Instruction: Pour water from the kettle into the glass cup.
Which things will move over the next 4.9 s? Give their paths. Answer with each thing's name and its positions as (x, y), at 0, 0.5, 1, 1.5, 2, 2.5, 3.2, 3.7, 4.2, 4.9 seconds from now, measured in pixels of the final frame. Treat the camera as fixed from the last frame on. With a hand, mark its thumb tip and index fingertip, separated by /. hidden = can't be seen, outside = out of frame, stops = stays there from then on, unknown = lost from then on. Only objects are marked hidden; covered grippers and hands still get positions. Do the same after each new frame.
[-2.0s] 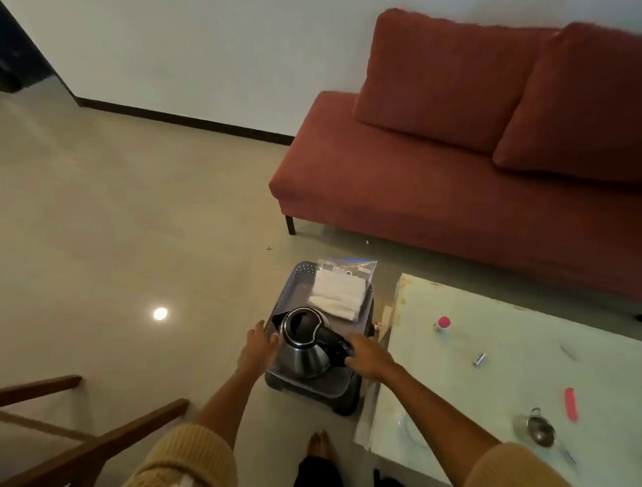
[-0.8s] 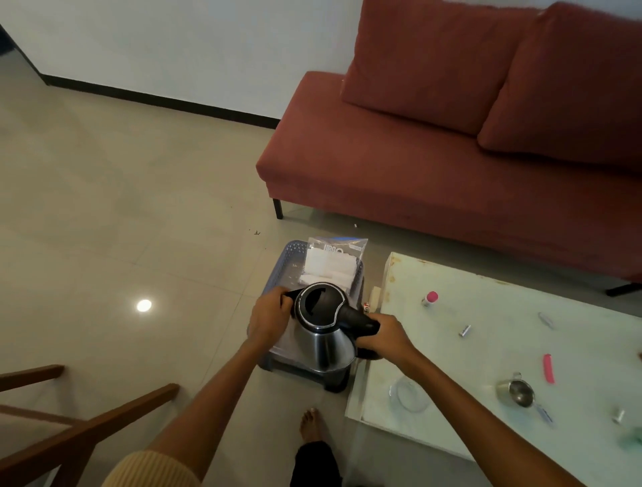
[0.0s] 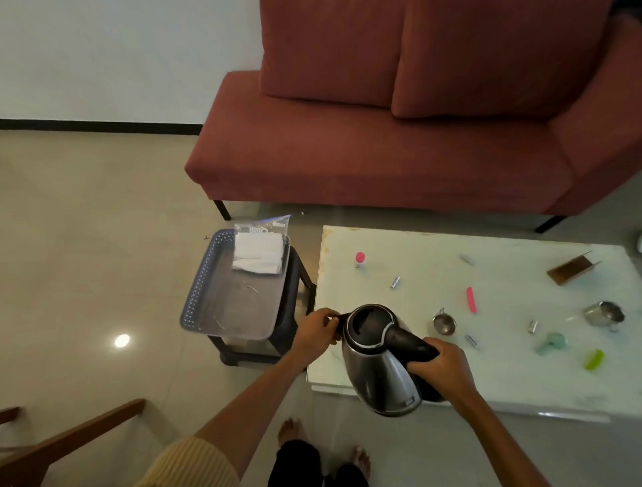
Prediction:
steel kettle with black handle: (381, 356) (397, 369) (393, 373) (390, 371) (386, 369) (391, 370) stops
left hand: (332, 316)/(338, 319) (332, 351)/(326, 327) (349, 364)/(334, 325) stops
right hand: (411, 368)/(418, 365) (406, 376)/(422, 379) (400, 380)/(419, 384) (393, 371)/(412, 374) (382, 365)/(402, 367) (386, 363)/(404, 365) (386, 359)/(403, 359) stops

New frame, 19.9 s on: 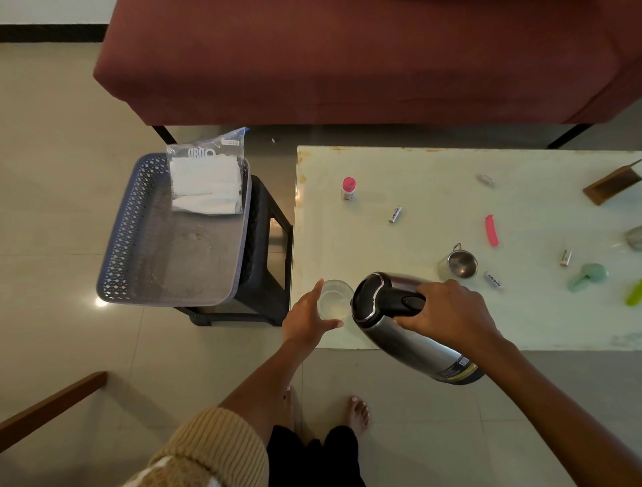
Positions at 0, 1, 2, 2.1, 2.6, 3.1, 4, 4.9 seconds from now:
steel kettle with black handle: (412, 325) (412, 325) (412, 326) (413, 326) (413, 326) (413, 326) (413, 326) (415, 302)
left hand: (343, 321)/(318, 277) (344, 321)/(318, 277) (343, 320)/(318, 277) (343, 321)/(319, 277) (344, 321)/(318, 277) (343, 320)/(318, 277) (343, 320)/(318, 277) (328, 241)/(336, 254)
right hand: (392, 310)/(409, 296) (394, 311)/(408, 296) (394, 311)/(408, 294) (394, 310)/(407, 293) (393, 309)/(408, 294) (395, 310)/(408, 293) (401, 315)/(413, 300) (461, 322)/(492, 311)

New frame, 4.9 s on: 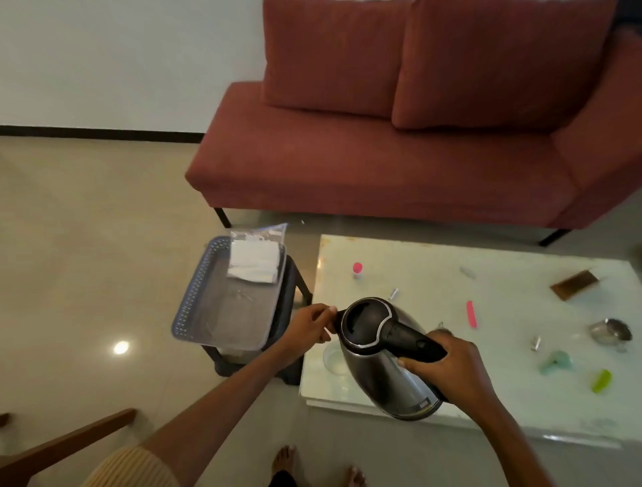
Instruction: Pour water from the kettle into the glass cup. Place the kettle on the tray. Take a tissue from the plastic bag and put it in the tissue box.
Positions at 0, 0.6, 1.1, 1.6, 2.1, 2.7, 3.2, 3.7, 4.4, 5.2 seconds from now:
steel kettle with black handle: (385, 355) (257, 302) (214, 283) (213, 296) (217, 300) stops
clear zip bag of tissues: (255, 256) (255, 256) (255, 256) (255, 256) (255, 256) (254, 256) (232, 205) (310, 238) (417, 324) (532, 323)
left hand: (333, 310)/(338, 319) (202, 273)/(205, 276) (169, 264)/(171, 263) (178, 280)/(175, 274) (179, 269)/(179, 266) (196, 237)/(204, 238) (195, 229)/(200, 221) (290, 240)/(317, 250) (372, 315)/(358, 303) (540, 278)/(545, 286)
right hand: (401, 364)/(418, 358) (263, 297)/(273, 282) (223, 284)/(228, 273) (234, 294)/(240, 292) (249, 283)/(246, 285) (270, 234)/(288, 233) (250, 204)/(246, 199) (360, 240)/(355, 230) (500, 319)/(477, 311) (544, 278)/(531, 272)

